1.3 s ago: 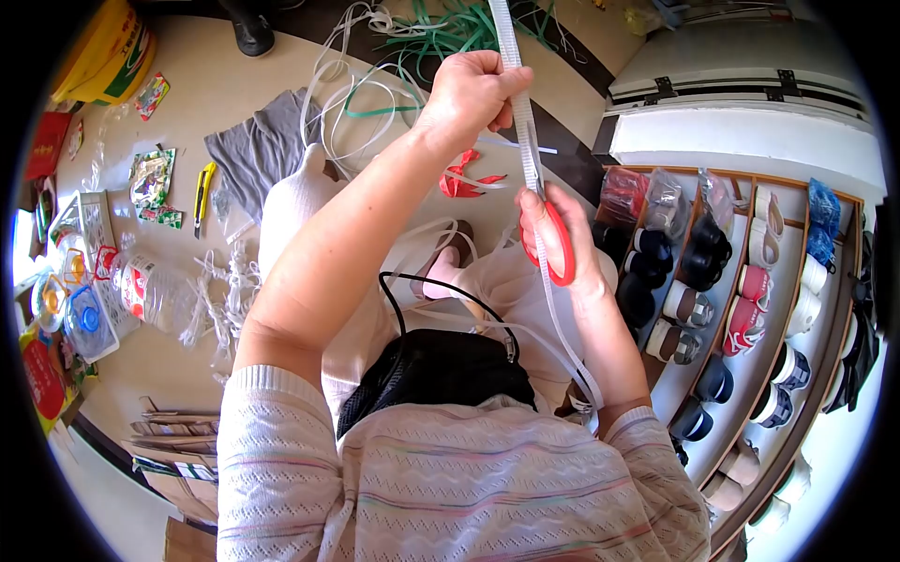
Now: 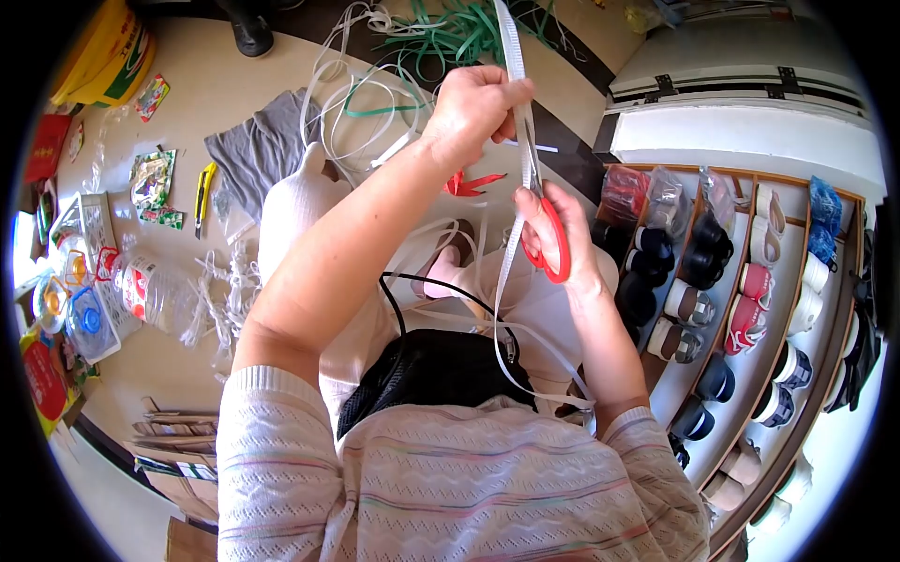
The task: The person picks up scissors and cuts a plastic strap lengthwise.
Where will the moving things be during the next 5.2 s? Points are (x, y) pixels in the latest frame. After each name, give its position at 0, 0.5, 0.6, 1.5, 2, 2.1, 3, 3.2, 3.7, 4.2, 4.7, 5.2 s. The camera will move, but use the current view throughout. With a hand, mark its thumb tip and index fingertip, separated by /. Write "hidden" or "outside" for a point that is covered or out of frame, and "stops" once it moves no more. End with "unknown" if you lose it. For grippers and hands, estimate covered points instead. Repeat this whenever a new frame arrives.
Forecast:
left hand: (531, 86)/(521, 101) (523, 77)/(511, 91) (524, 77)/(513, 92) (523, 81)/(513, 95) (525, 83)/(514, 98) (529, 85)/(517, 100) (526, 81)/(519, 93) (527, 80)/(519, 92) (526, 72)/(517, 84) (528, 75)/(518, 90) (532, 73)/(521, 89) (528, 68)/(518, 85)

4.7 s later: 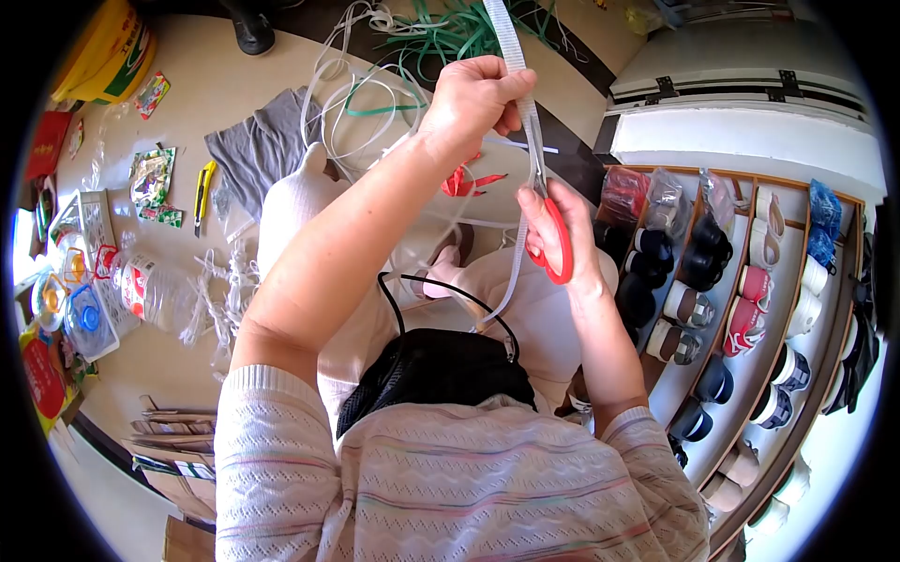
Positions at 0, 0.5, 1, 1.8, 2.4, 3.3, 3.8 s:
white plastic strap: (533, 132) (530, 132) (532, 134) (531, 139) (532, 139) (543, 148) (543, 151)
left hand: (536, 74)/(524, 90) (532, 69)/(522, 87) (530, 74)/(522, 88) (536, 79)/(527, 94) (536, 75)/(526, 89) (542, 89)/(534, 97) (543, 97)/(533, 104)
right hand: (522, 189)/(523, 204) (521, 193)/(520, 207) (519, 190)/(517, 200) (520, 187)/(517, 204) (522, 180)/(521, 204) (535, 177)/(520, 187) (535, 173)/(522, 187)

